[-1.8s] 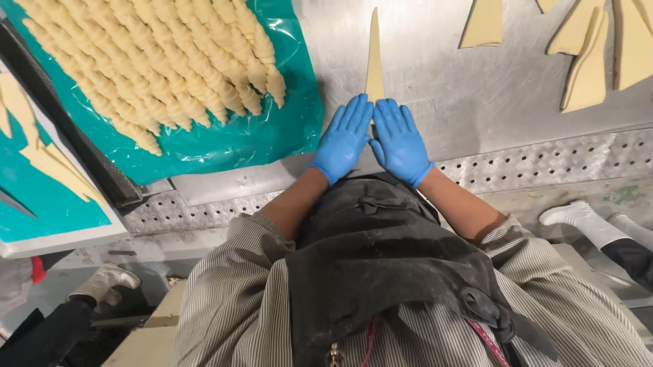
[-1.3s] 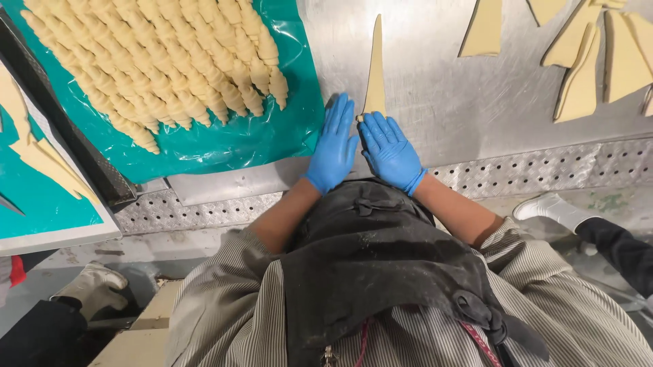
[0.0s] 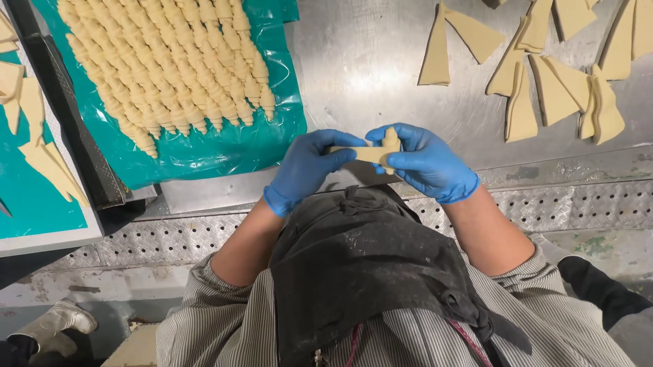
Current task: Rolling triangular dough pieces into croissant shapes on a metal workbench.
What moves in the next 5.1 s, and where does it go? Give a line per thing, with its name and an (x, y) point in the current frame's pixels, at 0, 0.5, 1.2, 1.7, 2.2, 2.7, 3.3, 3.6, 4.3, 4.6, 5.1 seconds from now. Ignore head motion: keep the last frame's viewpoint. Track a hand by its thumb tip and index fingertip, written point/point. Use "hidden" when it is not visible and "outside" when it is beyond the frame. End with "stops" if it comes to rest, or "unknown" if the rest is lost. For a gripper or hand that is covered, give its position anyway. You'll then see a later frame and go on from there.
croissant dough piece: (382, 153) (387, 149) (347, 152) (194, 136) (149, 122) hidden hidden hidden hidden hidden hidden
croissant dough piece: (436, 56) (436, 56) (436, 56) (436, 56) (436, 56) (436, 56) (422, 27) (326, 26) (298, 53) (310, 54) (289, 53)
croissant dough piece: hidden hidden hidden hidden hidden hidden hidden hidden (309, 68) (320, 71) (414, 45)
left hand: (351, 156)/(358, 146) (350, 151)/(358, 141) (325, 153)/(332, 142) (121, 127)/(99, 117) (151, 125)/(107, 103) (188, 155)/(149, 151) (241, 104)/(200, 88) (323, 62)/(318, 21) (309, 80)/(316, 86) (310, 77)/(317, 70) (285, 64)/(297, 60)
right hand: (391, 159)/(375, 137) (393, 158)/(377, 131) (356, 156)/(343, 136) (200, 143)/(199, 124) (154, 132)/(154, 123) (363, 61)/(365, 57) (422, 40)/(436, 35) (355, 41)/(354, 27) (325, 70)/(318, 67) (329, 79)/(326, 73) (423, 55)/(418, 59)

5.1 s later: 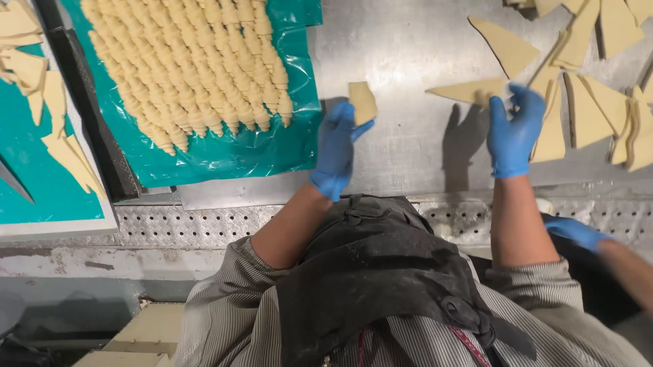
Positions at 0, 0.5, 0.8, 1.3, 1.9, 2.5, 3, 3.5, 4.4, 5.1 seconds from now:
croissant dough piece: (361, 103) (387, 122) (365, 121) (366, 116) (384, 108) (374, 98) (379, 98) (364, 157) (353, 190) (328, 196)
croissant dough piece: (475, 93) (469, 104) stops
left hand: (348, 107)/(359, 103) (336, 157)/(334, 143) (377, 179)/(384, 146) (379, 193)/(388, 159) (367, 169)/(381, 148) (371, 151)/(372, 125) (353, 158)/(343, 133) (340, 170)/(346, 149) (318, 185)/(325, 167) (306, 188)/(311, 178)
right hand: (484, 103)/(476, 105) (392, 111)/(383, 105) (364, 111)/(356, 108) (366, 57)/(366, 46) (383, 175)/(383, 149) (375, 151)/(378, 122) (371, 124)/(370, 120) (394, 148)/(379, 127) (370, 180)/(354, 155) (348, 188)/(333, 162)

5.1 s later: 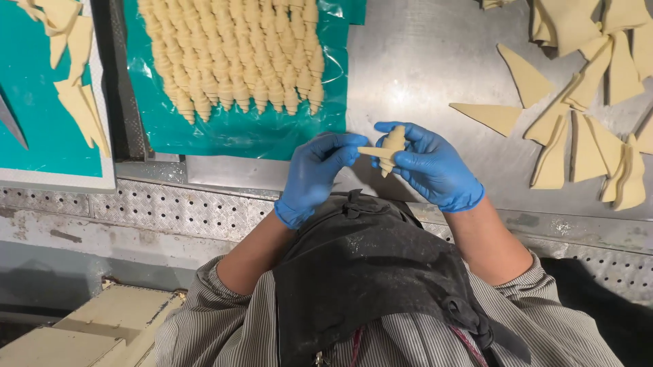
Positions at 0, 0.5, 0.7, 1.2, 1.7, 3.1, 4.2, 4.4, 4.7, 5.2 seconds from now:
croissant dough piece: (390, 151) (334, 153) (278, 123) (211, 92) hidden hidden hidden hidden hidden hidden
croissant dough piece: (493, 116) (493, 116) (493, 116) (493, 116) (493, 116) (422, 117) (418, 104) (418, 108) (419, 96) (420, 97)
left hand: (355, 149)/(361, 141) (322, 140)/(314, 128) (242, 107)/(224, 87) (208, 99)/(182, 64) (229, 119)/(190, 82) (388, 131)/(382, 116) (407, 148)/(413, 125) (401, 143)/(406, 133) (399, 144)/(406, 130) (403, 147)/(415, 122)
right hand: (396, 157)/(381, 132) (343, 157)/(329, 139) (284, 128)/(281, 105) (210, 102)/(215, 87) (357, 131)/(356, 124) (424, 109)/(416, 104) (429, 118)/(429, 106) (417, 143)/(420, 130) (414, 146)/(417, 128) (410, 153)/(416, 127)

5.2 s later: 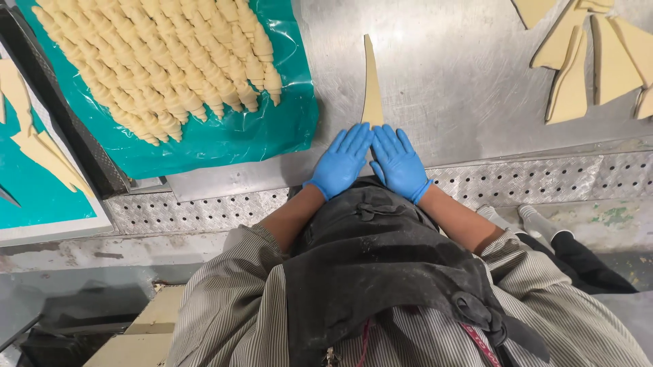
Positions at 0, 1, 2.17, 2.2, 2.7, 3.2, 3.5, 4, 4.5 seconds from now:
croissant dough piece: (372, 97) (366, 132) (385, 180) (384, 180) (363, 178) (268, 167) (177, 166) (189, 114) (163, 122)
left hand: (363, 160)/(370, 129) (351, 148)/(356, 127) (325, 183)/(334, 164) (325, 183)/(333, 164) (325, 180)/(328, 168) (247, 167)/(252, 154) (191, 150)/(188, 141) (169, 118)/(111, 83) (159, 105)/(95, 67)
right hand: (371, 166)/(372, 136) (391, 122)/(371, 107) (392, 186)/(372, 151) (393, 186)/(373, 149) (368, 185)/(350, 153) (279, 175)/(268, 145) (183, 176)/(180, 154) (195, 131)/(198, 108) (175, 147)/(153, 106)

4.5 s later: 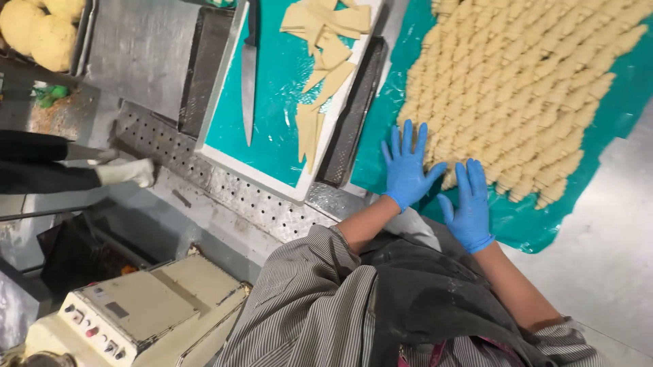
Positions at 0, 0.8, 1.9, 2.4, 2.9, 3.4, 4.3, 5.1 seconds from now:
croissant dough piece: hidden (606, 90) (596, 164) (584, 213) (565, 182) (566, 196) (570, 182) (578, 160)
left hand: (446, 164)/(427, 124) (551, 176)/(551, 145) (582, 167)/(584, 160) (556, 218)/(547, 191) (548, 258)/(566, 219) (531, 233)/(536, 223) (540, 227)/(551, 201) (542, 209)/(543, 185)
right hand: (438, 198)/(458, 165) (612, 259)/(614, 249) (634, 170)/(593, 173) (591, 189)/(571, 185) (567, 148)/(559, 151) (554, 239)/(559, 227) (542, 233)/(559, 207) (556, 181)/(564, 166)

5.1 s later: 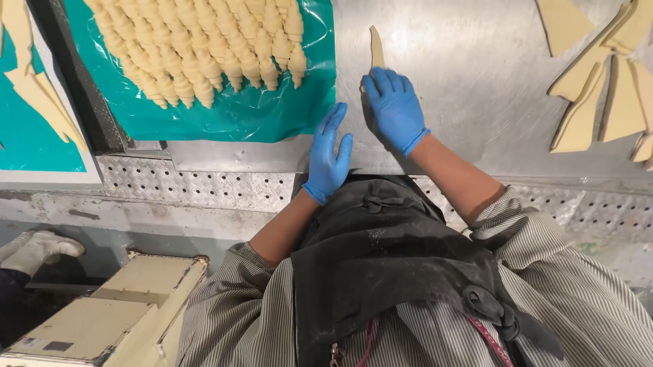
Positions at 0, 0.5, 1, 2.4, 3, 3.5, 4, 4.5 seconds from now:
croissant dough piece: (375, 63) (360, 145) (347, 180) (324, 175) (312, 102) (298, 124) hidden hidden
croissant dough piece: (563, 23) (563, 23) (563, 23) (563, 23) (563, 23) (563, 23) (630, 27) (585, 44)
left hand: (349, 137)/(342, 109) (339, 151)/(345, 130) (295, 184)/(305, 165) (310, 170)/(314, 155) (300, 113)/(300, 77) (288, 126)/(249, 79) (303, 123)/(247, 105) (389, 129)/(351, 103)
right hand: (366, 94)/(367, 74) (371, 146)/(359, 127) (360, 182)/(347, 150) (333, 179)/(325, 152) (309, 115)/(320, 97) (308, 154)/(315, 112) (587, 60)/(606, 37) (579, 34)/(589, 36)

